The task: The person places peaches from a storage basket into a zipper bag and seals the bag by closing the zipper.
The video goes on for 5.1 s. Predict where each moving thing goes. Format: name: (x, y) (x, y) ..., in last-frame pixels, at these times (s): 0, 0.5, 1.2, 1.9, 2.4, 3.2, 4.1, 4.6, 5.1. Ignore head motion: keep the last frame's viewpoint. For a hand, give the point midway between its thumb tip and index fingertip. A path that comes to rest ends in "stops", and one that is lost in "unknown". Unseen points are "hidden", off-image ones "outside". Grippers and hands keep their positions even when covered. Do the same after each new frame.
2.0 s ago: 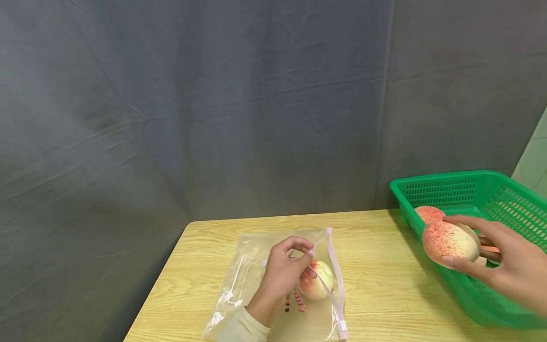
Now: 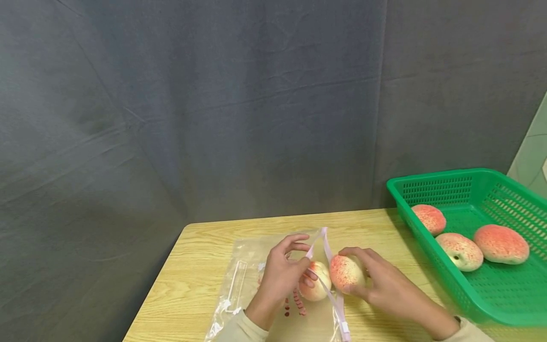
red and yellow peach: (314, 281) (307, 283) (306, 285) (299, 285) (297, 286) hidden hidden hidden hidden
red and yellow peach: (348, 273) (341, 280) (339, 282) (333, 284) (330, 284) (320, 287) (315, 293) (310, 302) (310, 302)
right hand: (346, 271) (339, 278) (341, 280) (338, 281) (342, 285) (340, 290) (340, 284) (341, 278) (373, 250)

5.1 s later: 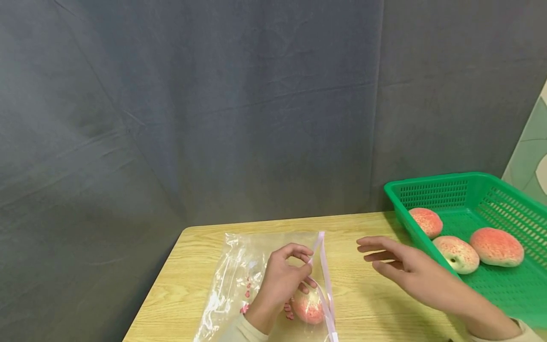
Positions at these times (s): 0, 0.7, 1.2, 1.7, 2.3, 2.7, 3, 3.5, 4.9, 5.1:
red and yellow peach: (456, 255) (456, 255) (456, 254) (454, 254) (456, 257) (457, 261) (458, 264) (461, 273) (476, 252) (474, 251)
right hand: (372, 253) (445, 235) (459, 251) (457, 256) (462, 261) (464, 261) (461, 263) (464, 270) (470, 249) (468, 246)

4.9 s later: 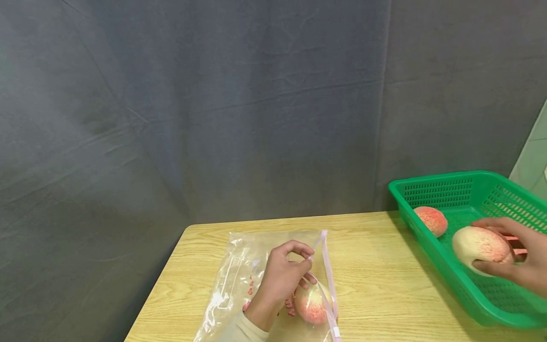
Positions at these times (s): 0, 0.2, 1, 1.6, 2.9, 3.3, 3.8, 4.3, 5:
red and yellow peach: (312, 303) (312, 303) (312, 303) (312, 303) (306, 312) (303, 314) (301, 315) (301, 315) (297, 319)
red and yellow peach: (482, 250) (480, 249) (446, 246) (389, 278) (333, 286) (331, 288) (331, 291) (329, 289) (318, 287)
right hand: (475, 248) (474, 244) (445, 246) (387, 276) (333, 285) (330, 289) (333, 290) (345, 292) (332, 284)

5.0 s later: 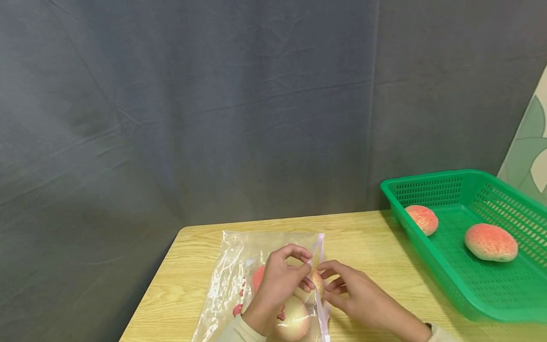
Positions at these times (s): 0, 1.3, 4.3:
red and yellow peach: (311, 286) (299, 287) (294, 284)

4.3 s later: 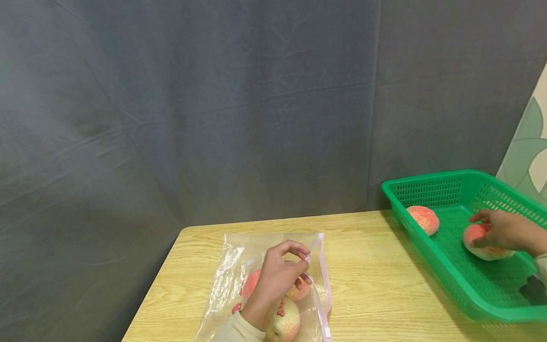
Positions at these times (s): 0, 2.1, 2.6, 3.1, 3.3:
red and yellow peach: hidden hidden (460, 216) (438, 208) hidden

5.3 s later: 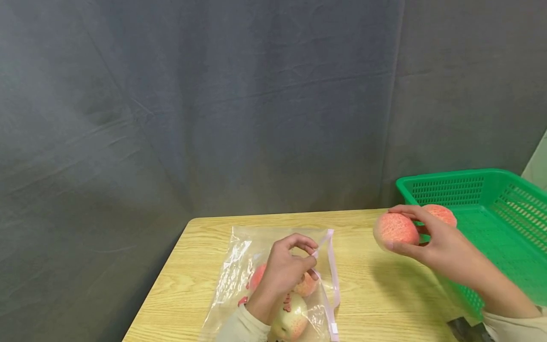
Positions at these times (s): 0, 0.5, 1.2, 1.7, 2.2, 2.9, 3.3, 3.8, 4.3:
red and yellow peach: (397, 233) (383, 242) (369, 255) (359, 263) (350, 272) (337, 285) (338, 287) (336, 283) (335, 289)
right hand: (395, 228) (380, 237) (364, 251) (354, 261) (346, 270) (330, 282) (333, 284) (335, 282) (341, 288)

